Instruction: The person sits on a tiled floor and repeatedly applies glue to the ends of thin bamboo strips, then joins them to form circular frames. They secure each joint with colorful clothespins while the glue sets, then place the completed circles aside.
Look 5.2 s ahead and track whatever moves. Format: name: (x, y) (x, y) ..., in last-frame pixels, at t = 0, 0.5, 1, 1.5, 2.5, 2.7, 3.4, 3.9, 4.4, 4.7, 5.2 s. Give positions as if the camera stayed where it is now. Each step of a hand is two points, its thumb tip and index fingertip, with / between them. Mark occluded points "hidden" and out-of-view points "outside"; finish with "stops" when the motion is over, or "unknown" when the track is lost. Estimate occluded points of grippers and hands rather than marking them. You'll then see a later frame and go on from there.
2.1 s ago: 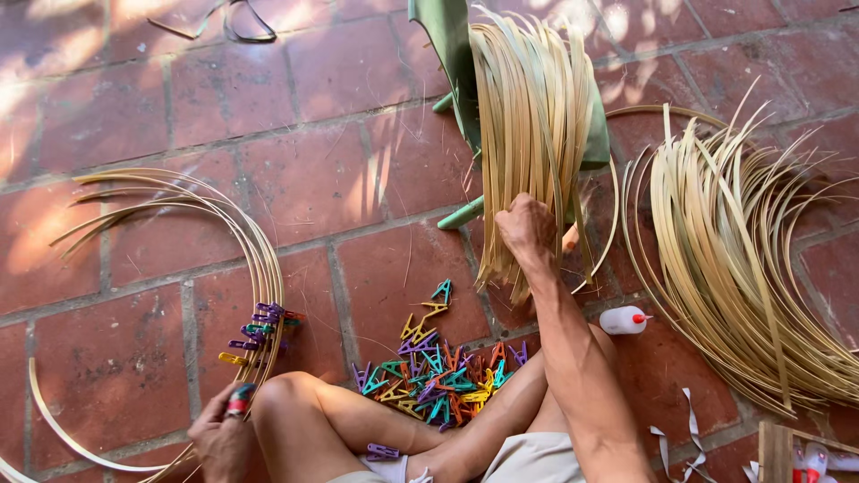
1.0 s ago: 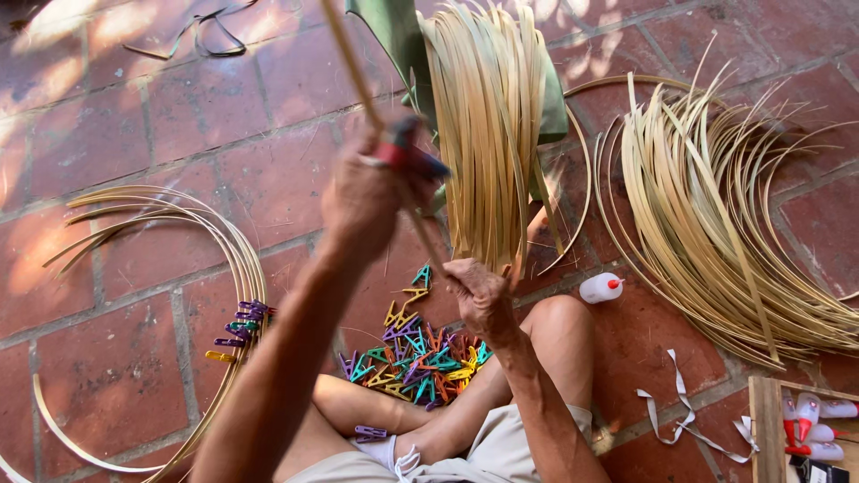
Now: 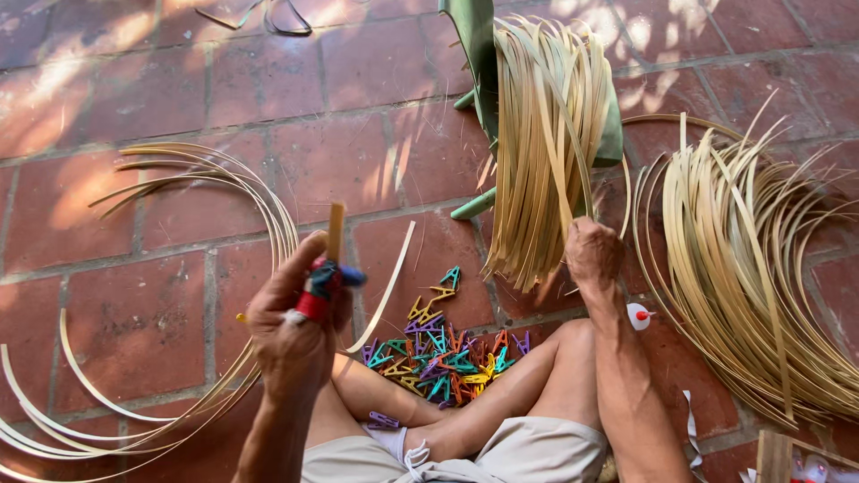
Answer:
white glue bottle with red nozzle: (638, 317) (638, 317) (638, 317) (638, 317) (638, 317) (638, 317) (638, 317) (652, 274) (531, 338) (510, 335) (517, 338)
thin bamboo strip: (365, 335) (367, 275) (332, 285) (343, 300) (365, 327) (359, 333) (421, 361) (406, 340) (354, 353) (338, 364) (343, 366)
thin bamboo strip: (557, 154) (531, 91) (300, 148) (322, 153) (373, 175) (372, 181) (368, 189) (388, 178) (382, 185) (376, 182) (385, 190)
left hand: (323, 276)/(322, 242) (367, 341)/(369, 300) (342, 335)/(330, 303) (336, 341)/(330, 311) (391, 370)/(392, 336) (405, 389)/(402, 337) (391, 414)/(393, 369) (430, 395)/(426, 352) (426, 400)/(414, 341) (418, 405)/(414, 342) (424, 407)/(422, 344)
right hand: (573, 219)/(574, 233) (523, 187)/(522, 181) (320, 244)/(325, 230) (328, 280)/(330, 244) (396, 332)/(391, 286) (404, 346)/(396, 299) (624, 319)/(666, 310) (642, 275)/(668, 255) (529, 369)/(516, 305) (522, 378)/(491, 314) (540, 380)/(498, 327)

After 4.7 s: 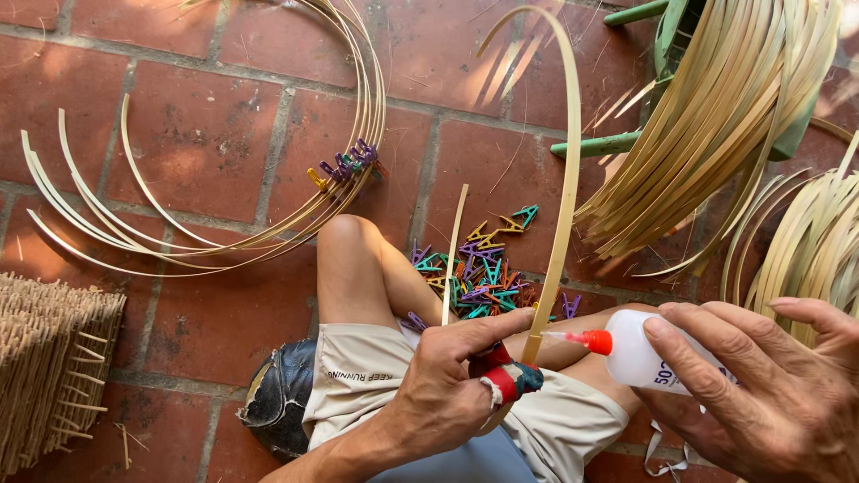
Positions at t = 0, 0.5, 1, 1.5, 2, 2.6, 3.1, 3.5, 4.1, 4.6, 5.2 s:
white glue bottle with red nozzle: (658, 353) (668, 361) (701, 334) stops
thin bamboo strip: (446, 302) (448, 305) (458, 300) (502, 410) (506, 404) (479, 309) (482, 328) (488, 313) (474, 287) (457, 314) (447, 322)
thin bamboo strip: (574, 114) (577, 128) (587, 113) (539, 139) (562, 134) (525, 160) (565, 172) (573, 162) (543, 97) (619, 127) (662, 124)
yellow clothespin: (510, 225) (510, 225) (510, 225) (510, 225) (510, 225) (558, 321) (560, 380) (557, 374) (534, 353) (563, 382) (578, 416)
teal clothespin: (526, 216) (526, 216) (526, 216) (526, 216) (526, 216) (526, 216) (526, 216) (526, 216) (521, 212) (610, 253) (481, 376)
left hand: (527, 382)/(536, 312) (531, 385)/(543, 317) (527, 379)/(537, 313) (506, 369)/(499, 317) (510, 367)/(505, 323) (502, 377)/(497, 334) (527, 408)/(533, 361) (514, 400)/(539, 346) (497, 383)/(497, 335) (513, 401)/(513, 379) (511, 417)/(514, 397)
right hand: (644, 397)/(653, 326) (667, 408)/(653, 341) (676, 354)/(734, 292) (678, 333)/(716, 338) (553, 256)/(548, 247) (584, 333)/(580, 302) (589, 400)/(597, 372) (594, 394)/(585, 351) (525, 215)/(520, 212) (625, 270)/(616, 204) (487, 401)/(501, 373)

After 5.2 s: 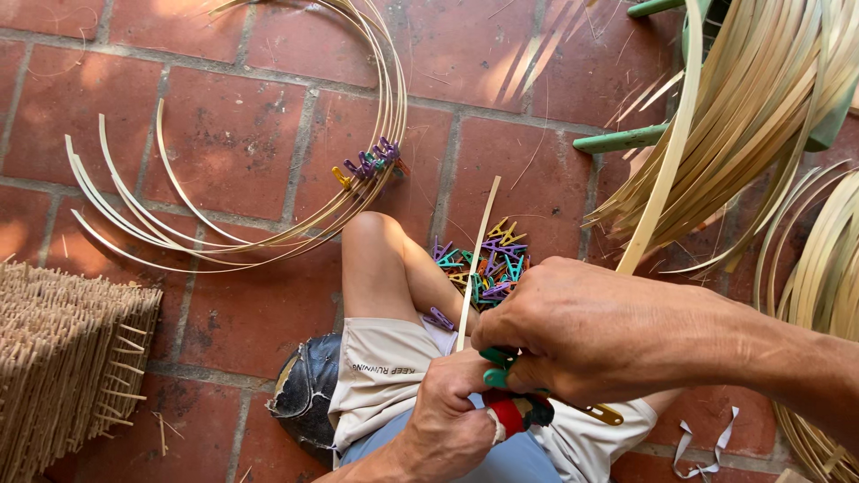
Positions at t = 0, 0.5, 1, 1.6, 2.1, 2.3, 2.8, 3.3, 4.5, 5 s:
thin bamboo strip: (464, 315) (450, 315) outside (184, 237) hidden hidden hidden hidden hidden hidden
thin bamboo strip: (685, 114) (411, 43) outside (382, 5) outside outside outside outside hidden hidden
yellow clothespin: (597, 411) (318, 198) (228, 34) (347, 180) (356, 177) stops
teal clothespin: (498, 368) (178, 187) (185, 33) (332, 190) (343, 185) stops
thin bamboo strip: hidden hidden hidden hidden hidden hidden hidden (830, 108) (371, 166) (535, 214)
thin bamboo strip: hidden hidden hidden hidden (795, 144) (816, 138) outside outside (516, 28) (680, 46)
left hand: (529, 410)/(531, 390) (237, 265)/(239, 223) (193, 61)/(195, 74) (320, 200)/(329, 192) (358, 264)/(365, 243) (395, 274)/(401, 255) (419, 294)/(425, 276) (450, 293)/(466, 276) outside (501, 273)/(509, 239)
right hand: (504, 393)/(518, 365) (716, 184)/(719, 166) (691, 329)/(699, 321) (703, 296)/(711, 290) (750, 215)/(751, 223) (757, 215)/(750, 226) (732, 191)/(729, 204) (777, 209)/(774, 214) (549, 272)/(545, 272) (694, 6)/(673, 30)

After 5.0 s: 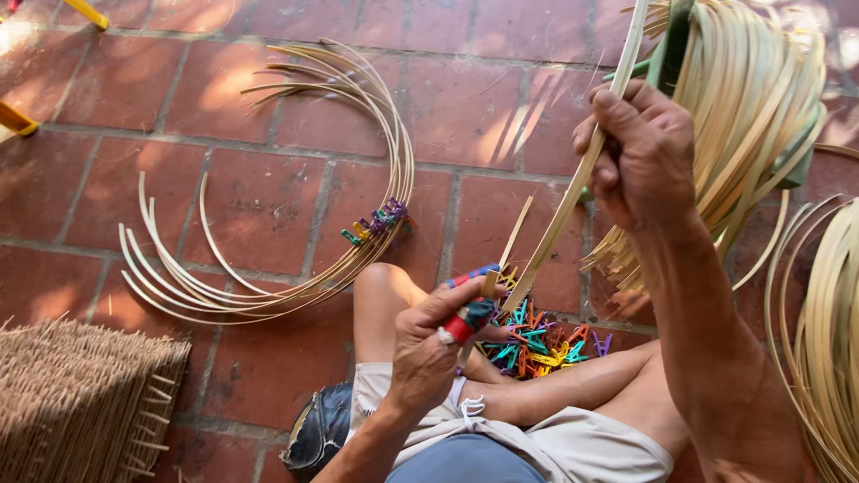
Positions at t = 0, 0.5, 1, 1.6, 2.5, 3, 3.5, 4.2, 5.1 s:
white glue bottle with red nozzle: (747, 380) (747, 380) (747, 380) (747, 380) (763, 362) (677, 346) (631, 320) (645, 320) (742, 354)
thin bamboo strip: (507, 255) (496, 273) (496, 268) (516, 325) (539, 323) (504, 310) (479, 307) (484, 309) (526, 335)
thin bamboo strip: (604, 114) (586, 104) (589, 105) (550, 182) (538, 171) (553, 173) (534, 168) (538, 172) (519, 181)
left hand: (481, 309)/(487, 278) (480, 314)/(491, 287) (492, 313)/(501, 288) (545, 406)/(542, 344) (524, 391)/(524, 349) (548, 380)/(548, 326) (533, 368)/(533, 314) (541, 370)/(539, 315) (509, 375)/(507, 329)
right hand: (606, 85)/(596, 103) (581, 104)/(569, 113) (515, 292)/(513, 254) (547, 379)/(526, 316) (752, 348)/(798, 354) (644, 368)/(689, 319) (629, 357)/(617, 297) (649, 369)/(621, 300) (727, 351)/(767, 352)

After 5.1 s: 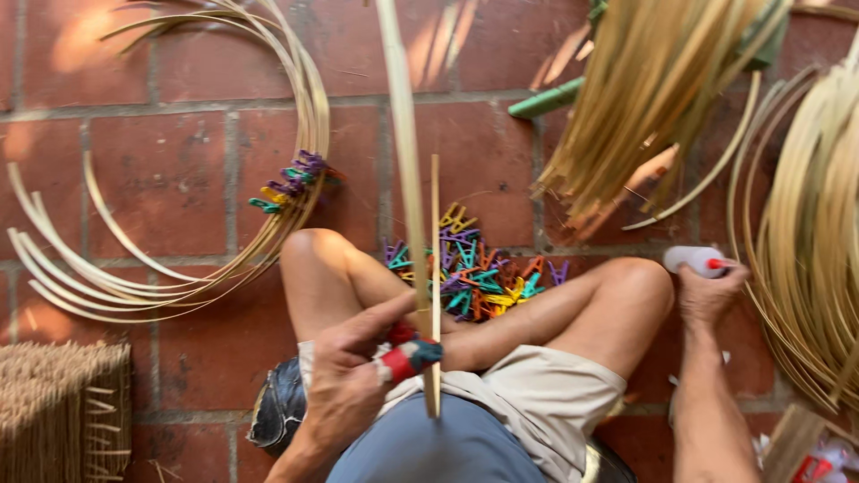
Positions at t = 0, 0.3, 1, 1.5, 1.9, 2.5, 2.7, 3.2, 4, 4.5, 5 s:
thin bamboo strip: (436, 302) (456, 297) (389, 291) (382, 300) (379, 301) (375, 308) (372, 309) (377, 241) outside (120, 291) hidden
thin bamboo strip: (403, 114) (441, 112) (410, 100) (436, 112) (452, 119) (448, 105) (454, 108) (447, 124) outside (255, 16) outside
orange clothespin: hidden hidden (494, 250) (454, 349) (467, 359) (472, 361) (474, 370) (462, 398) outside hidden hidden
purple clothespin: hidden hidden hidden hidden hidden (539, 236) (542, 199) (347, 382) outside (234, 231) (248, 226)
left hand: (418, 351)/(416, 298) (430, 352)/(426, 299) (416, 364)/(420, 312) (425, 384)/(433, 329) (428, 387)/(439, 331) (432, 387)/(440, 355) (433, 399)/(440, 373) (408, 419)/(420, 404) outside (225, 246)/(236, 236) (236, 255)/(234, 238)
right hand: (683, 258)/(722, 254) (693, 277)/(718, 276) (511, 263)/(498, 248) (474, 374)/(454, 340) (507, 350)/(486, 299) (528, 238)/(534, 234) (543, 208)/(541, 181) (350, 416)/(337, 357) (554, 265)/(554, 256) (649, 215)/(647, 208) (692, 85)/(690, 91)

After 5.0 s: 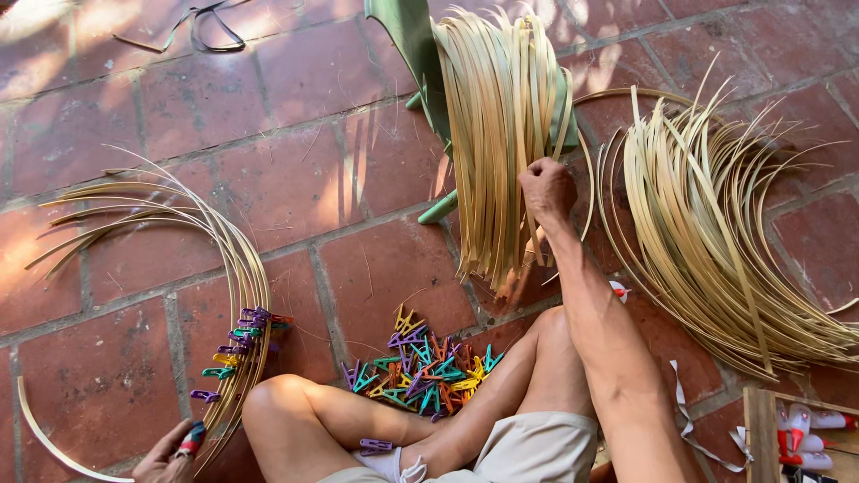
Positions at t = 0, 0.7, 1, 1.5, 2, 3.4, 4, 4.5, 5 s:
thin bamboo strip: hidden (530, 116) (526, 111) (351, 123) (162, 391) (271, 362) (250, 383) (319, 382) (348, 388)
thin bamboo strip: hidden (566, 111) (564, 111) (536, 57) (449, 135) (262, 222) (304, 237) (319, 263) (315, 280)
left hand: (194, 427)/(190, 410) (300, 394)/(298, 377) (342, 370)/(344, 352) (311, 245)/(335, 216) outside (298, 419)/(296, 388) (306, 419)/(300, 392) (378, 447)/(369, 406) (401, 454)/(380, 401)
right hand: (529, 170)/(529, 174) (524, 163)/(528, 166) (520, 164)/(527, 167) (482, 307)/(476, 303) (421, 383)/(414, 377) (291, 388)/(255, 354) (309, 394)/(289, 375) (366, 427)/(340, 381) (455, 363)/(438, 325)

